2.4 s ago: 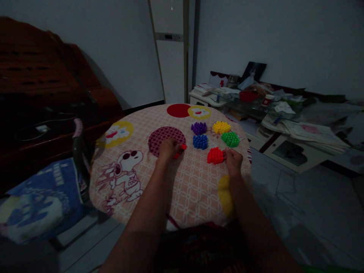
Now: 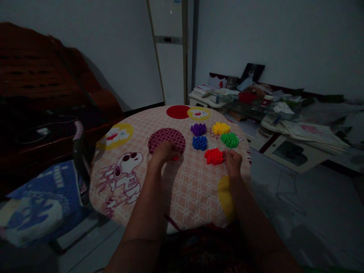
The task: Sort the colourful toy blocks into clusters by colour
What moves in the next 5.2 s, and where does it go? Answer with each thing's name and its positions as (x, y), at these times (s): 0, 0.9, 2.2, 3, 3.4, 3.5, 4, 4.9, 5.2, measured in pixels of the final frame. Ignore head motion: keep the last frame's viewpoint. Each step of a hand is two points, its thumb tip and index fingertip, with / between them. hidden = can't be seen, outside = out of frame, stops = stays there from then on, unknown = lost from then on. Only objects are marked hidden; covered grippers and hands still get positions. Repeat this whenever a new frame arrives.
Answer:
red toy block: (175, 158) (205, 156) hidden hidden hidden hidden hidden hidden hidden
bunch of red blocks: (214, 157) (214, 157) (182, 154) (169, 165) stops
bunch of blue blocks: (200, 143) (200, 143) (200, 143) (183, 140) (172, 135) (172, 137) (166, 132) (152, 128) (152, 128)
bunch of green blocks: (230, 140) (230, 140) (230, 140) (197, 142) (179, 150) stops
bunch of purple blocks: (198, 130) (198, 130) (198, 130) (198, 130) (194, 128) (196, 128) (185, 130) (164, 135) (165, 133)
bunch of yellow blocks: (221, 129) (221, 129) (221, 129) (221, 129) (221, 129) (217, 128) (197, 132) (172, 136) (172, 136)
left hand: (177, 154)/(178, 152) (205, 161)/(203, 157) (169, 142)/(170, 143) (169, 147)/(167, 142) (163, 133)/(160, 127) (176, 135)/(175, 130) (164, 143)/(165, 136) (150, 136)/(151, 131) (147, 137)/(150, 132)
right hand: (227, 150)/(222, 155) (227, 150)/(222, 155) (190, 148)/(190, 141) (198, 136)/(198, 133) (201, 126)/(199, 121) (219, 121)/(221, 117) (194, 127)/(194, 124) (168, 123)/(169, 127) (166, 122)/(165, 123)

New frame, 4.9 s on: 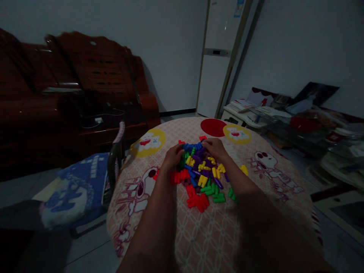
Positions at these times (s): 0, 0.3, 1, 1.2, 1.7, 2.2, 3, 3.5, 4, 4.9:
bunch of red blocks: (196, 199) (196, 199) (196, 199) (196, 199) (193, 197) (192, 177) hidden hidden hidden hidden
bunch of yellow blocks: (209, 168) (209, 168) (209, 168) (220, 169) (215, 166) (215, 166) (215, 166) (215, 166) (215, 166) hidden
yellow toy block: hidden hidden hidden hidden hidden (224, 162) (242, 162) (235, 153) (228, 154) (228, 154)
yellow toy block: hidden hidden hidden hidden hidden hidden hidden hidden (222, 159) (229, 162)
left hand: (182, 151)/(183, 145) (178, 152)/(182, 145) (167, 152)/(166, 149) (171, 151)/(170, 149) (167, 147)/(168, 143) (168, 153)/(167, 151) (203, 155)/(204, 152) stops
right hand: (204, 142)/(203, 146) (201, 138)/(199, 138) (243, 160)/(242, 165) (228, 162)/(224, 164) (196, 205)/(189, 196) (222, 166)/(218, 160) (242, 161)/(240, 156) (232, 157)/(231, 149) (228, 158)/(222, 152) (230, 158)/(228, 157)

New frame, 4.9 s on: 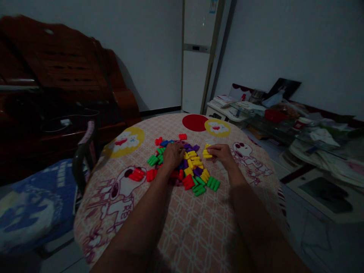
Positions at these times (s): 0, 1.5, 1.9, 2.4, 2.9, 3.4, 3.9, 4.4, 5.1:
yellow toy block: (208, 154) (210, 147) (210, 147) (210, 147) (210, 147) (210, 147) hidden hidden hidden
yellow toy block: hidden (197, 160) (196, 159) (210, 164) (212, 154) (213, 146) (214, 146) hidden hidden
yellow toy block: hidden hidden hidden hidden (192, 154) (192, 154) (193, 155) (211, 145) (219, 151)
right hand: (208, 150)/(207, 150) (212, 146)/(211, 149) (196, 164)/(196, 162) (208, 163)/(209, 161) unknown

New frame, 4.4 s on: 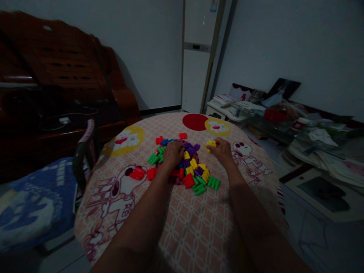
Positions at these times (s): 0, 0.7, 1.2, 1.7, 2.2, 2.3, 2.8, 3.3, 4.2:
yellow toy block: (212, 144) (219, 150) (222, 143) (218, 145) (219, 145) (217, 144) stops
yellow toy block: (193, 163) (193, 163) (193, 163) (193, 163) (193, 163) (193, 163) (193, 163) (193, 162) (226, 151)
right hand: (207, 146)/(212, 147) (223, 148)/(223, 152) (222, 145)/(223, 146) (218, 150)/(218, 145) (218, 149)/(217, 144) (217, 148)/(216, 143) (218, 148)/(215, 142) (195, 162)/(200, 164) (227, 153)/(227, 152)

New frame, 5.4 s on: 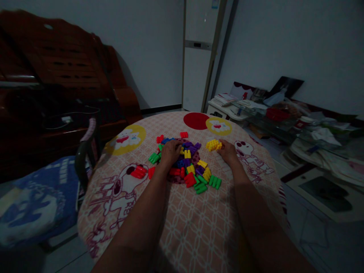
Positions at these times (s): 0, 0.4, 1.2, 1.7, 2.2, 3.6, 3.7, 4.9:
yellow toy block: (207, 174) (207, 174) (215, 155) (216, 153) (214, 153) (209, 149) stops
yellow toy block: hidden hidden hidden hidden (181, 151) (181, 151) (180, 149) (214, 141)
left hand: (180, 146)/(182, 144) (180, 146)/(182, 144) (180, 146)/(182, 144) (180, 146)/(182, 144) (180, 146)/(182, 144) (174, 145)/(175, 141) (178, 147)/(179, 144) (193, 149)/(195, 149)
right hand: (218, 150)/(217, 140) (219, 147)/(218, 139) (217, 154)/(217, 150) (216, 149)/(218, 150) (217, 153)/(216, 150) (210, 149)/(207, 148) (211, 147)/(208, 147) (217, 143)/(216, 142)

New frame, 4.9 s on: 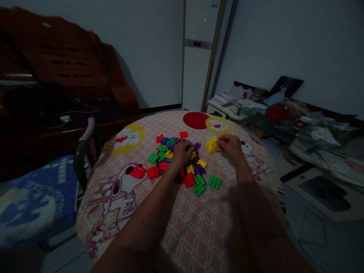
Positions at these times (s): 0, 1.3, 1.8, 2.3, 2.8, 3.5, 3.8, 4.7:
yellow toy block: (214, 140) (217, 147) (217, 147) hidden hidden hidden hidden hidden
yellow toy block: hidden (171, 156) (172, 156) (191, 148) (202, 152) (212, 144) (224, 145) (211, 145)
left hand: (192, 148)/(195, 149) (173, 140)/(176, 138) (169, 155)/(170, 152) (186, 150)/(189, 147) (200, 151)/(201, 150) (201, 150)/(203, 148) (198, 151)/(202, 148) (198, 152)/(201, 149)
right hand: (216, 142)/(216, 142) (222, 156)/(222, 157) (226, 148)/(224, 150) (219, 143)/(218, 144) (202, 150)/(201, 149) (214, 147)/(215, 145) (227, 146)/(226, 144) (208, 149)/(207, 150)

